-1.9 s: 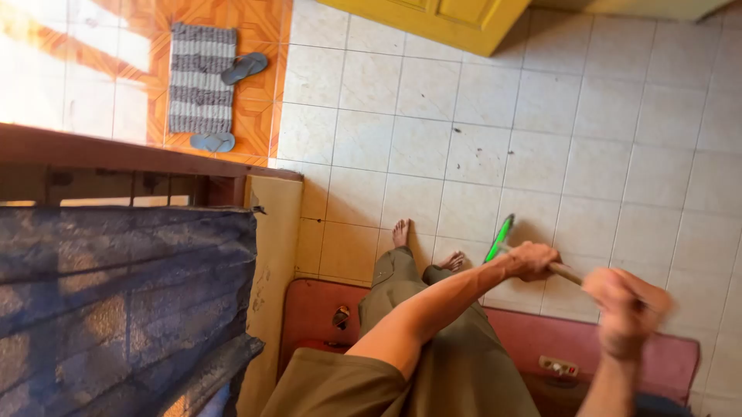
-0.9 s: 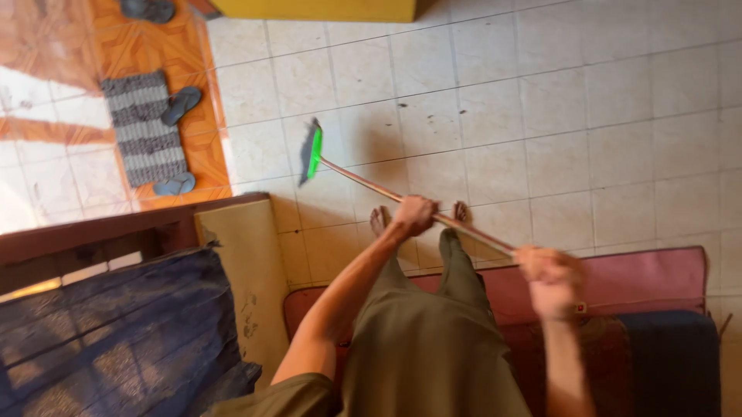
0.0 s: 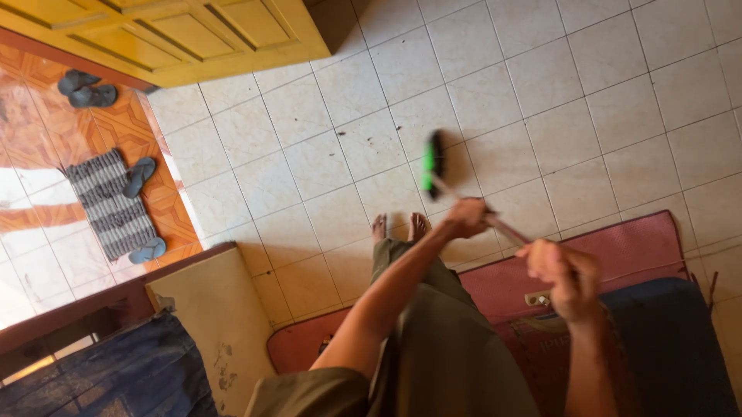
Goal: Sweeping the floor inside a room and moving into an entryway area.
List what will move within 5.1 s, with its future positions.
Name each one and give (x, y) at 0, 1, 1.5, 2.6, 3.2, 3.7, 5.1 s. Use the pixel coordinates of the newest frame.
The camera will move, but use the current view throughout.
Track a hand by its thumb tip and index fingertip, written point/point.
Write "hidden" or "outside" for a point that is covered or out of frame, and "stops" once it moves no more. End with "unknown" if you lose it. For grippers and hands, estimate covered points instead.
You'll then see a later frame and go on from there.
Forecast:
green-headed broom: (492, 220) (602, 170) (648, 143) (735, 65) (520, 48) outside outside
left hand: (492, 222)/(493, 220) (642, 217)/(633, 210) (619, 167)/(605, 167) (704, 96)/(699, 91) (511, 77)/(495, 83) outside/(563, 0) outside
right hand: (559, 247)/(555, 277) outside outside outside outside/(637, 10) outside outside

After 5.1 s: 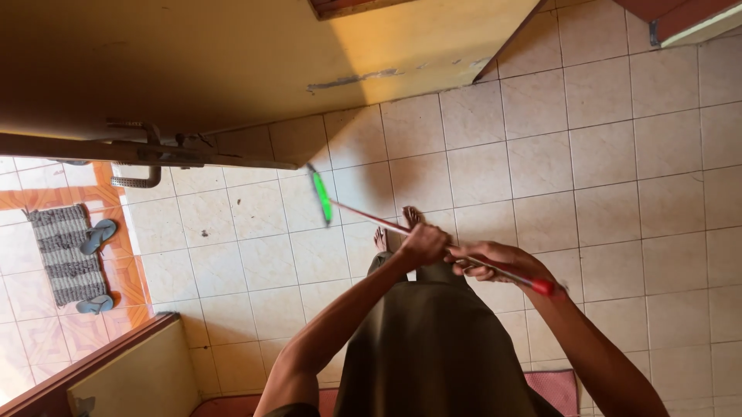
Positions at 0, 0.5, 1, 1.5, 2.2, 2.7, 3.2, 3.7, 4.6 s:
green-headed broom: (402, 231) (485, 185) (386, 216) (334, 233) (293, 236) (261, 228) (223, 235) (165, 242) (175, 240)
yellow panelled door: (116, 153) (109, 154) (124, 157) (137, 160) (98, 213) (41, 285) (42, 319) (16, 348) (9, 367)
left hand: (450, 251)/(442, 241) (232, 136)/(179, 136) unknown
right hand: (454, 250)/(460, 266) (493, 228)/(499, 233) (399, 253)/(401, 254) (347, 270)/(351, 269) (320, 267)/(324, 265) (284, 251)/(289, 248) (251, 259)/(255, 256) (195, 265)/(203, 266) (199, 256)/(206, 251)

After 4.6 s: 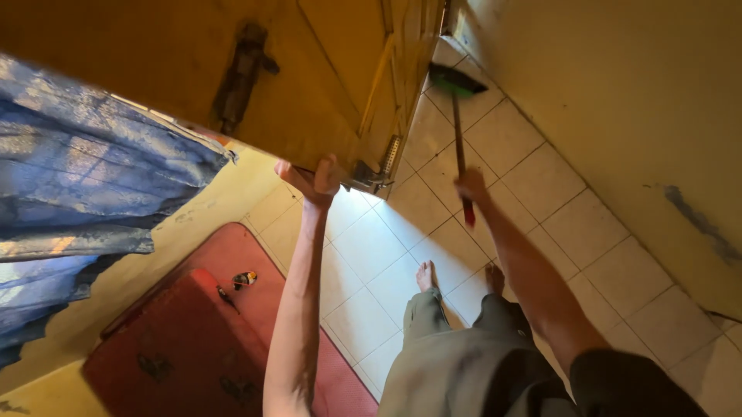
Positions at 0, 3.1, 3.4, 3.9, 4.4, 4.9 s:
green-headed broom: (459, 148) (645, 376) (651, 371) (616, 325) (465, 240) (534, 255)
yellow panelled door: (290, 81) (583, 118) (607, 96) stops
left hand: (324, 153)/(314, 158) outside (641, 388)/(669, 381) (597, 323)/(609, 324) (480, 243)/(461, 248) (546, 265)/(535, 263)
right hand: (455, 178)/(463, 182) outside outside (733, 403)/(704, 415) (537, 307)/(544, 325) (603, 321)/(599, 337)

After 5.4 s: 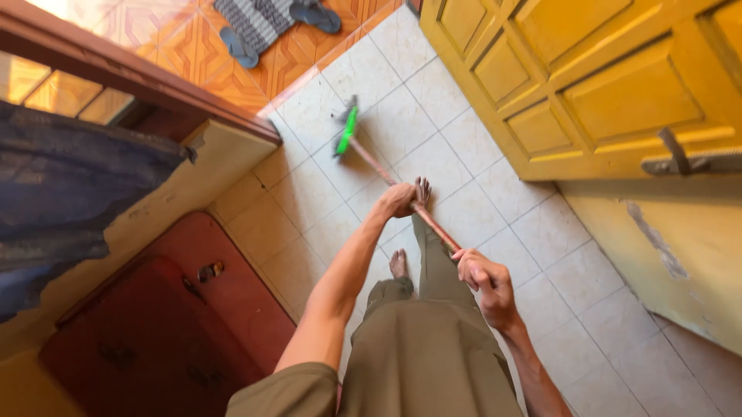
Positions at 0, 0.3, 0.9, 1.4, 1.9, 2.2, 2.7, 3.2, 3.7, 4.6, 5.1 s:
green-headed broom: (408, 200) (463, 161) (457, 91) (365, 59) outside outside outside outside (312, 19) outside (257, 55)
left hand: (421, 211)/(410, 209) (474, 183)/(458, 177) (472, 108)/(455, 122) (381, 76)/(369, 91) outside outside/(395, 15) outside outside (326, 40)/(339, 45) outside (281, 70)/(281, 71)
right hand: (477, 266)/(481, 285) (613, 200)/(601, 224) (525, 57)/(527, 87) (435, 14)/(441, 46) outside outside outside outside outside outside outside

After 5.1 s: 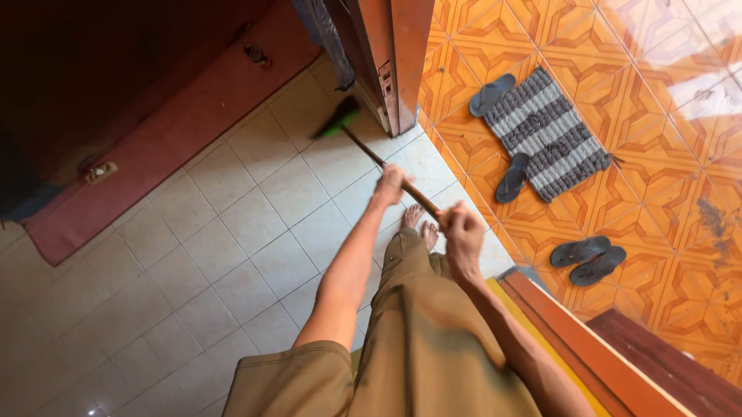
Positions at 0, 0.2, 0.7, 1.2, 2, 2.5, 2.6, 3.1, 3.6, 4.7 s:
green-headed broom: (400, 183) (423, 205) (447, 214) (533, 181) (596, 144) (590, 140) (610, 127) (698, 139) (706, 209) outside
left hand: (410, 181)/(409, 180) (432, 212)/(430, 212) (458, 208)/(451, 209) (535, 173)/(524, 187) (580, 130)/(571, 149) (573, 127)/(567, 132) (594, 114)/(583, 128) (685, 151)/(658, 156) (689, 227)/(688, 222) outside
right hand: (459, 203)/(448, 230) (489, 225)/(476, 255) (557, 209)/(548, 246) (691, 191)/(686, 236) outside/(737, 193) (660, 185)/(693, 194) (710, 197)/(733, 204) outside outside/(730, 214) outside

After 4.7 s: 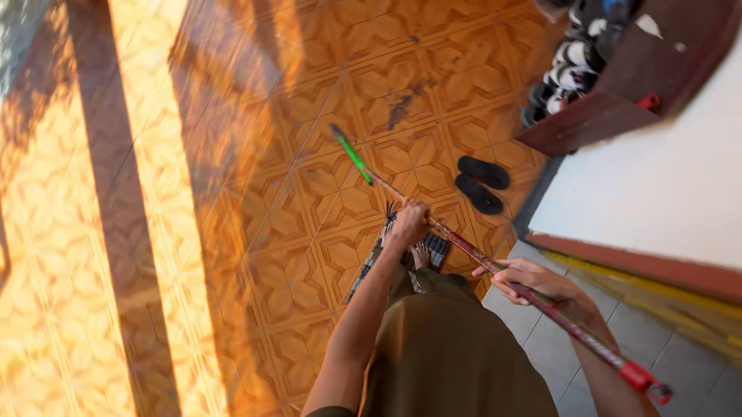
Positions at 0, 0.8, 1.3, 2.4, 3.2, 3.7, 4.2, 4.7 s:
green-headed broom: (427, 220) (456, 169) (518, 106) (574, 32) (573, 54) (581, 88) (554, 124) (516, 157)
left hand: (440, 223)/(427, 217) (458, 186)/(450, 170) (502, 129)/(500, 117) (552, 64)/(546, 61) (542, 85)/(533, 86) (537, 122)/(532, 118) (506, 151)/(503, 147) (493, 160)/(498, 158)
right hand: (497, 275)/(478, 274) (573, 233)/(565, 247) (681, 133)/(649, 146) outside/(699, 45) (737, 76)/(681, 71) outside/(683, 110) (643, 171)/(593, 149) (530, 164)/(511, 162)

